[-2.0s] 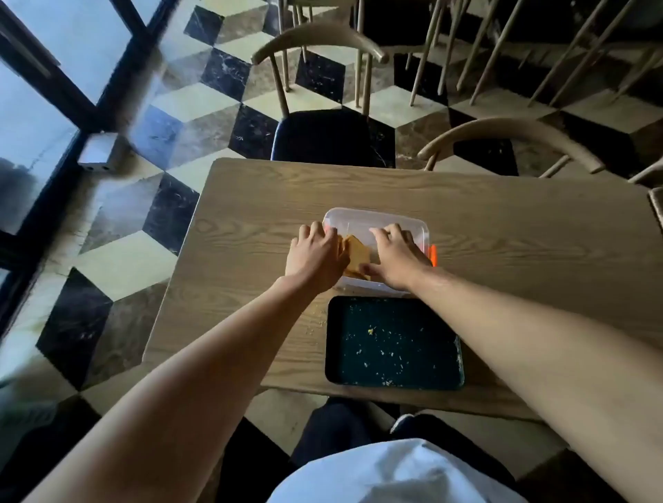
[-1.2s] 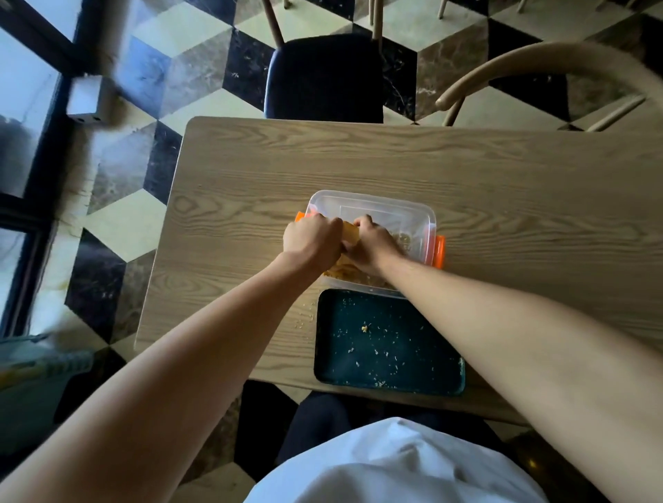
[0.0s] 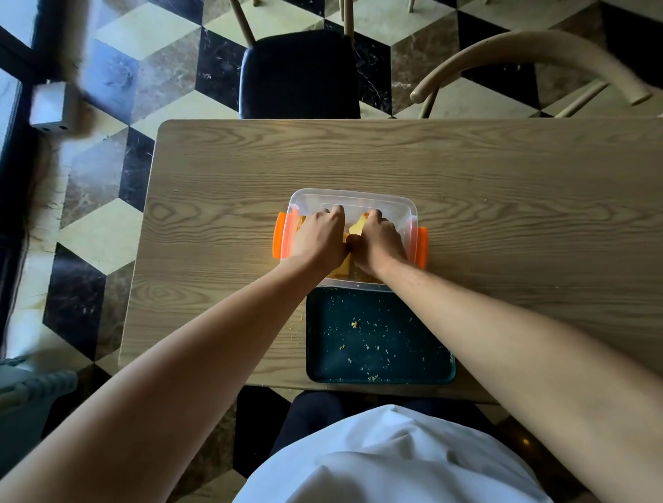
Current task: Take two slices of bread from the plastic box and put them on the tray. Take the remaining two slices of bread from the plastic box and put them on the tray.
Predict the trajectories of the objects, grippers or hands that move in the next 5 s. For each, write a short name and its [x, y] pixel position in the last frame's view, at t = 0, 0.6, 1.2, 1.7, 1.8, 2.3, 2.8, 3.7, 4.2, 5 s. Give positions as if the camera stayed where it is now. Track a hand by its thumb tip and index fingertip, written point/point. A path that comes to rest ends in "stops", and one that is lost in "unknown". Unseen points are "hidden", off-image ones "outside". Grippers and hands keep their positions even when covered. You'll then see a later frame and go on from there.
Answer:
pale bread slice: [340, 257] [344, 247] [332, 228] [326, 347] [329, 356] [344, 315] stops
pale bread slice: [358, 230] [363, 234] [386, 211] [436, 332] [429, 346] [411, 308] [410, 309] [403, 323] stops
brown crust bread slice: hidden [300, 239] [300, 239] [300, 239] [300, 239] [300, 239] [300, 239] [303, 231] [326, 229] [319, 230]
pale bread slice: hidden hidden hidden [317, 249] [317, 249] [317, 249] [317, 249] [318, 241] [340, 235] [340, 250]
left hand: [343, 239]/[335, 222] [339, 248]/[331, 238] [324, 232]/[318, 225] [319, 349]/[316, 332] [323, 355]/[321, 342] [339, 315]/[334, 307] [340, 315]/[330, 313] [307, 244]/[315, 241] [335, 245]/[318, 229] [315, 221]/[311, 239]
right hand: [358, 240]/[371, 221] [373, 221]/[375, 229] [392, 207]/[401, 203] [444, 328]/[443, 319] [437, 339]/[437, 333] [416, 302]/[417, 297] [421, 305]/[433, 300] [297, 236]/[327, 230] [322, 232]/[339, 242] [343, 247]/[349, 249]

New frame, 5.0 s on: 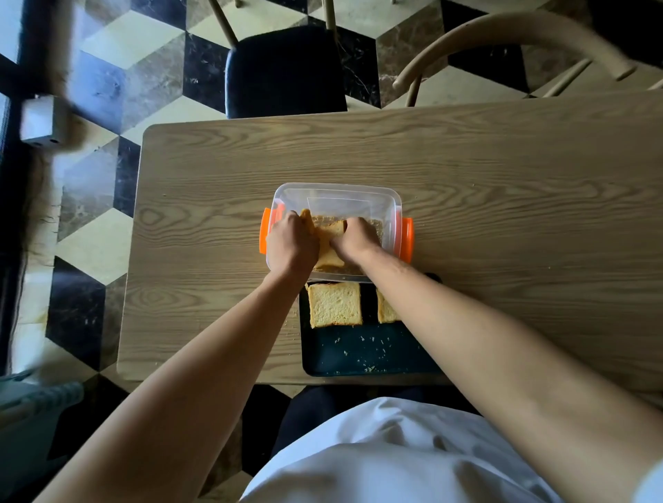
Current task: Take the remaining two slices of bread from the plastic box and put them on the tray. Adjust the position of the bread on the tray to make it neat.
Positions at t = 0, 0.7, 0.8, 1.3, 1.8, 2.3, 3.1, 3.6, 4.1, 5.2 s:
pale bread slice: [387, 307] [387, 307] [387, 307] [387, 307] [387, 307] [387, 307] [387, 307] [387, 307] [387, 307] [407, 297]
brown crust bread slice: [308, 224] [298, 307] [313, 334] [333, 347] [334, 347] [334, 347] [333, 348] [333, 348] [331, 347] [317, 343]
pale bread slice: [329, 243] [413, 303] [417, 329] [407, 344] [408, 340] [398, 348] [414, 346] stops
left hand: [301, 215]/[299, 234] [283, 322]/[281, 307] [297, 343]/[296, 329] [325, 357]/[321, 345] [324, 353]/[320, 361] [312, 341]/[302, 329] [315, 309]/[306, 292] [311, 309]/[300, 294] [321, 338]/[304, 331] [389, 313]/[379, 305]
right hand: [332, 240]/[339, 241] [424, 311]/[420, 294] [427, 332]/[424, 317] [416, 345]/[416, 333] [422, 336]/[433, 320] [378, 336]/[379, 325] [348, 308]/[354, 295] [348, 309]/[354, 297] [350, 340]/[357, 334] [426, 311]/[434, 304]

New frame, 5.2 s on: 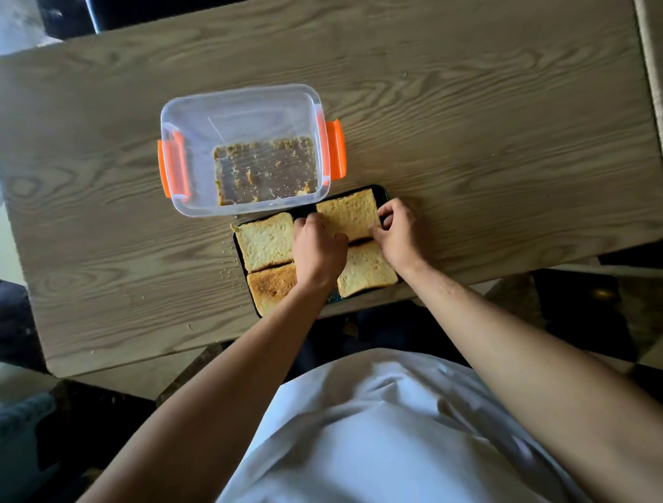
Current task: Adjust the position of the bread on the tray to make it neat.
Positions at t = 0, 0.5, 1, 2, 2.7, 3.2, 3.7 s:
left hand: [335, 238]/[324, 233] [347, 233]/[339, 223] [334, 270]/[317, 260] [360, 272]/[340, 249] [357, 274]/[352, 235] [324, 271]/[317, 253] [306, 275]/[301, 270]
right hand: [375, 229]/[381, 220] [381, 220]/[395, 212] [381, 259]/[402, 241] [388, 255]/[390, 234] [387, 263]/[371, 236] [363, 266]/[347, 246] [351, 271]/[340, 249]

